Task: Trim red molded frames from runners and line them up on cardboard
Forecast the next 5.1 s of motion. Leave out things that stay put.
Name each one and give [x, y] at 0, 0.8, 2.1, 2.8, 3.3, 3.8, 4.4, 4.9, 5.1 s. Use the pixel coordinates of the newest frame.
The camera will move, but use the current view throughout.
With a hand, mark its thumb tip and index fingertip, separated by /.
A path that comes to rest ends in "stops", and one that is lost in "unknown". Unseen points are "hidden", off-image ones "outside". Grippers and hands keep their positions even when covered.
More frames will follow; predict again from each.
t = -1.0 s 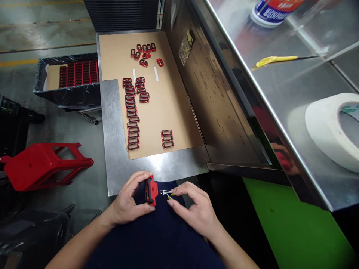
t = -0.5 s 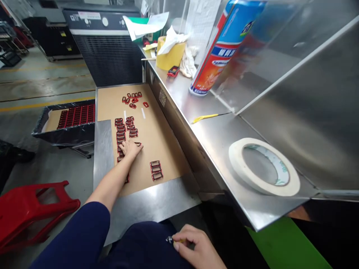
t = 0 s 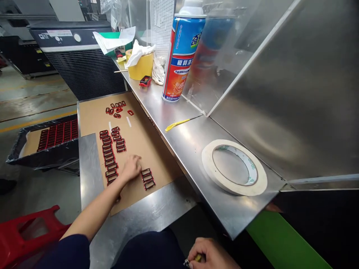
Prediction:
small metal cutting nippers: [189, 262] [143, 249] outside outside outside outside [162, 263] [176, 245] [174, 251]
red and black molded frame: [146, 173] [126, 229] [126, 268] outside outside outside [136, 227] [123, 155] [122, 155]
left hand: [138, 164]/[139, 157] [121, 253]/[122, 239] outside/[120, 247] outside/[122, 251] outside/[125, 248] outside/[123, 243] [139, 239]/[133, 212] [128, 154]/[116, 154] [132, 156]/[125, 152]
right hand: [191, 262]/[188, 262] [146, 257]/[149, 259] outside outside outside outside [165, 267]/outside [178, 249]/[181, 258] [180, 255]/[182, 261]

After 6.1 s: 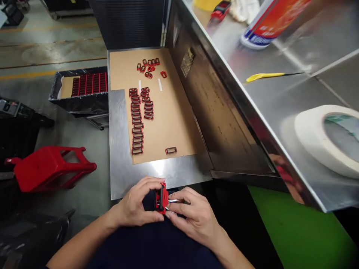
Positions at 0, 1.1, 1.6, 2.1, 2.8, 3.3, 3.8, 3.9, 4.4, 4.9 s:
small metal cutting nippers: [173, 203] [168, 206] [165, 209] [173, 215] [194, 204] [192, 205] [181, 203] [179, 207] [176, 206] [175, 204]
red and black molded frame: [162, 199] [158, 199] [157, 200] [158, 188] [150, 122] stops
red and black molded frame: [171, 150] [171, 150] [171, 150] [171, 150] [171, 150] [171, 146] [169, 193] [168, 198] [165, 199] [164, 198]
left hand: [163, 219]/[163, 187] [160, 223]/[159, 186] [159, 225]/[157, 186] [163, 206]/[155, 170] [157, 121]/[147, 118] [169, 153]/[177, 148] [174, 222]/[173, 180] [174, 229]/[172, 184] [170, 235]/[168, 185] [168, 235]/[167, 183]
right hand: [169, 209]/[167, 208] [165, 213]/[163, 212] [167, 215]/[165, 215] [178, 217]/[178, 220] [198, 207]/[197, 210] [195, 208]/[199, 212] [182, 209]/[181, 209] [178, 212]/[179, 213] [173, 213]/[174, 212] [171, 211]/[171, 209]

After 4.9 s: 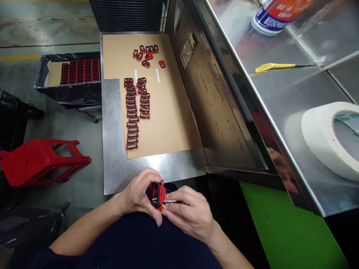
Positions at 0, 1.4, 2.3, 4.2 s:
small metal cutting nippers: [169, 202] [175, 174] [182, 168] [193, 159]
red and black molded frame: [158, 194] [155, 162] [144, 125] [145, 120]
left hand: [161, 232]/[162, 181] [165, 170]/[155, 152] [146, 129]/[146, 127] [129, 156]/[120, 151]
right hand: [164, 209]/[165, 207] [176, 177]/[180, 179] [183, 168]/[183, 173] [192, 159]/[194, 155]

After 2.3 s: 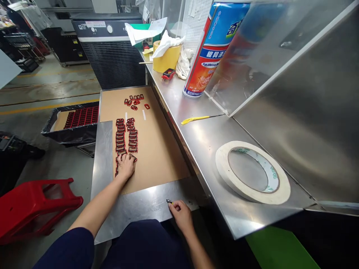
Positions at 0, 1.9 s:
small metal cutting nippers: [170, 203] [181, 191]
left hand: [134, 162]/[134, 160] [117, 192]/[108, 187]
right hand: [170, 203]/[173, 209] [179, 191]/[182, 186]

